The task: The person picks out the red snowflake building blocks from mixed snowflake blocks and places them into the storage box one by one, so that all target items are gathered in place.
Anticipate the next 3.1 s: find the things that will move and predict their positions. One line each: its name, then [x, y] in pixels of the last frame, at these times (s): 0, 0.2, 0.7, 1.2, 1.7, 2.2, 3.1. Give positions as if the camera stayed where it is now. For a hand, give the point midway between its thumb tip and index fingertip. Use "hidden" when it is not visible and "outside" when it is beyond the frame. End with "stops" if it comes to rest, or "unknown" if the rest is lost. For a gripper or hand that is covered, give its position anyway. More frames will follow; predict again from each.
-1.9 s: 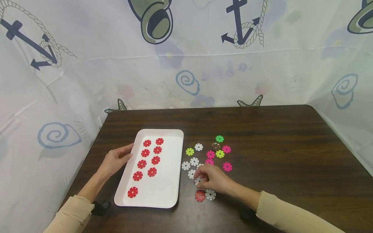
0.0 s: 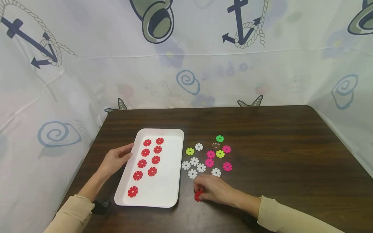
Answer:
red snowflake block: [199, 195] [198, 192] [173, 174] [157, 178] [152, 182] [150, 188] hidden
right hand: [193, 195] [191, 191] [168, 173] [153, 176] [146, 181] [143, 186] unknown

